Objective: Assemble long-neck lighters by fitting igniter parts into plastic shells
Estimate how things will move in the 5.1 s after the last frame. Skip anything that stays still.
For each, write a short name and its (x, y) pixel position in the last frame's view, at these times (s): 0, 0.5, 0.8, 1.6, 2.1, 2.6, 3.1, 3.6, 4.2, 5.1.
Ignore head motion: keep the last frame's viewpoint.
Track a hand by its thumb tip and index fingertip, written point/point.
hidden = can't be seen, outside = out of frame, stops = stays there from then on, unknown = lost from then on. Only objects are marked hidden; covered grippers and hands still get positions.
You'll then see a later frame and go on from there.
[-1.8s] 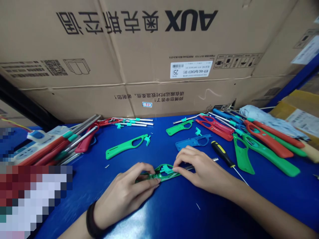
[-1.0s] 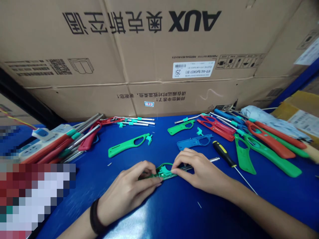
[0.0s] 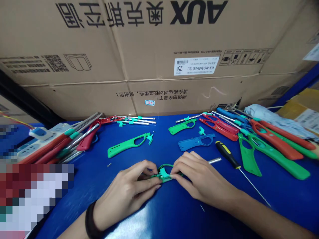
green plastic shell half: (128, 145) (128, 145) (128, 145) (128, 145) (128, 145) (128, 145) (128, 145) (128, 145) (127, 144) (154, 173)
left hand: (155, 185)/(165, 183) (155, 186)/(165, 183) (155, 185)/(164, 183) (155, 186)/(165, 184) (156, 186)/(166, 182) (155, 186)/(163, 184) (154, 185)/(164, 183) (153, 185)/(164, 183) (125, 147)/(126, 142) (146, 185)/(155, 162)
right hand: (174, 174)/(173, 177) (174, 175)/(172, 178) (174, 177)/(171, 178) (175, 175)/(171, 180) (170, 182)/(162, 180) (169, 184)/(159, 182) (176, 177)/(164, 178) (175, 176)/(162, 179) (184, 162)/(169, 166) (195, 147)/(181, 149)

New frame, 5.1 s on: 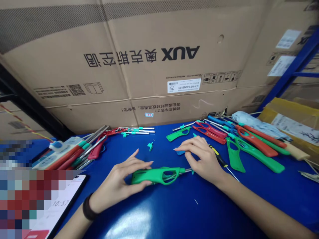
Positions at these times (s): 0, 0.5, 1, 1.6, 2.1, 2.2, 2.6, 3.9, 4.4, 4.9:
green long-neck lighter body with metal tube: (166, 177) (166, 178) (162, 177) (161, 177) (160, 177) (160, 177) (160, 177) (162, 186) stops
green plastic shell half: (156, 175) (155, 176) (150, 164) (151, 167) (151, 166) (151, 167) (151, 166) (153, 174) (146, 165) (150, 167)
left hand: (149, 183)/(156, 163) (152, 182)/(158, 164) (146, 172)/(148, 155) (149, 173)/(151, 158) (149, 173)/(152, 159) (149, 172)/(151, 160) (149, 172)/(151, 160) (144, 171)/(153, 162) (139, 169)/(143, 168) (143, 173)/(153, 172)
right hand: (187, 150)/(176, 151) (178, 165)/(170, 164) (172, 173)/(173, 165) (170, 178)/(169, 178) (170, 176)/(168, 177) (170, 177)/(167, 178) (170, 180)/(166, 181) (171, 163)/(165, 161) (172, 163)/(165, 153) (169, 185)/(163, 172)

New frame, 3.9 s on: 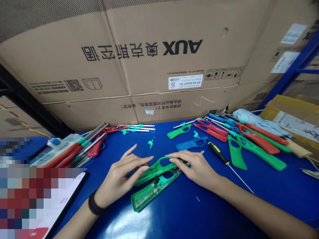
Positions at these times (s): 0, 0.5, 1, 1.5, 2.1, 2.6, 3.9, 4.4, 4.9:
green plastic shell half: (154, 171) (146, 162) (151, 164) (122, 149) stops
green plastic shell half: (178, 132) (178, 132) (178, 132) (178, 132) (178, 128) (155, 184) (156, 191) stops
left hand: (144, 168)/(154, 159) (140, 167)/(144, 165) (143, 170)/(154, 169) (112, 146)/(125, 137) (172, 132)/(174, 130) (150, 190)/(151, 176) (153, 202)/(151, 184) stops
right hand: (172, 160)/(165, 158) (173, 160)/(166, 150) (170, 183)/(164, 169) (174, 163)/(168, 163) (177, 165)/(170, 165) (170, 184)/(156, 172) (173, 183)/(172, 180) (172, 183)/(171, 182) (171, 183)/(169, 181)

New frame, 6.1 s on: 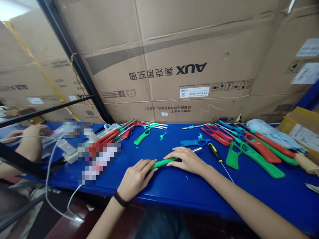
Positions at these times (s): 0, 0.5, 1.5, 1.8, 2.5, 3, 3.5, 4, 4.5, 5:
green long-neck lighter body with metal tube: (166, 163) (166, 164) (161, 166) (159, 166) (160, 164) (165, 162) (166, 162) (165, 154) (150, 157) (153, 158)
green plastic shell half: (161, 163) (161, 164) (151, 165) (149, 166) (149, 168) (156, 166) (157, 163) (157, 155) (139, 159) (144, 160)
left hand: (156, 170)/(158, 161) (160, 167)/(161, 164) (141, 167)/(142, 164) (141, 157)/(142, 157) (152, 173)/(155, 163) (160, 171)/(162, 163) (156, 158)/(151, 169) (150, 146)/(150, 159) (134, 150)/(132, 164) (138, 150)/(136, 164)
right hand: (168, 165)/(164, 159) (166, 165)/(163, 163) (167, 162)/(166, 160) (164, 165)/(163, 155) (165, 163)/(161, 162) (165, 164)/(161, 163) (168, 156)/(169, 158) (174, 145)/(176, 152) (172, 154)/(171, 153) (169, 160)/(168, 156)

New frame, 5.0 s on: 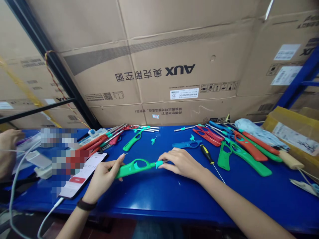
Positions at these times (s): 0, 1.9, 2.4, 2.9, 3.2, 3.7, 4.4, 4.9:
green long-neck lighter body with metal tube: (144, 166) (160, 156) (163, 155) (163, 157) (163, 157) (157, 154) (167, 153) (168, 154)
green plastic shell half: (134, 168) (151, 155) (155, 155) (154, 155) (154, 155) (149, 152) (159, 151) (160, 151)
right hand: (160, 167)/(159, 163) (165, 159)/(165, 158) (170, 153)/(171, 156) (196, 145)/(195, 147) (201, 170)/(202, 162) (159, 155)/(155, 150) (172, 143)/(171, 141) (181, 137)/(179, 138)

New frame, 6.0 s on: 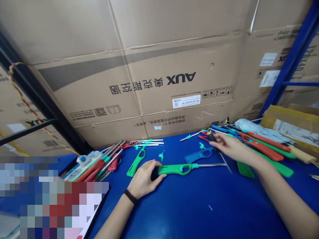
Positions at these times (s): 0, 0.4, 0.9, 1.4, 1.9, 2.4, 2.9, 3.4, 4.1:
green long-neck lighter body with metal tube: (185, 169) (181, 169) (179, 170) (178, 171) (179, 169) (183, 167) (182, 167) (182, 167) (187, 165)
black and yellow screwdriver: (217, 147) (159, 151) (156, 151) (157, 153) (148, 154) (149, 156) (149, 154) (150, 149) (158, 146)
left hand: (164, 175)/(162, 167) (164, 175)/(162, 167) (164, 175)/(160, 170) (164, 175)/(161, 168) (164, 175)/(160, 169) (163, 175)/(160, 168) (162, 176)/(158, 170) (160, 176)/(159, 169) (167, 173)/(170, 160)
right hand: (209, 144)/(213, 143) (159, 148)/(161, 139) (156, 149)/(158, 140) (154, 154)/(159, 145) (145, 148)/(150, 144) (148, 147)/(148, 148) (147, 139)/(141, 150) (148, 139)/(142, 148) (156, 143)/(152, 146)

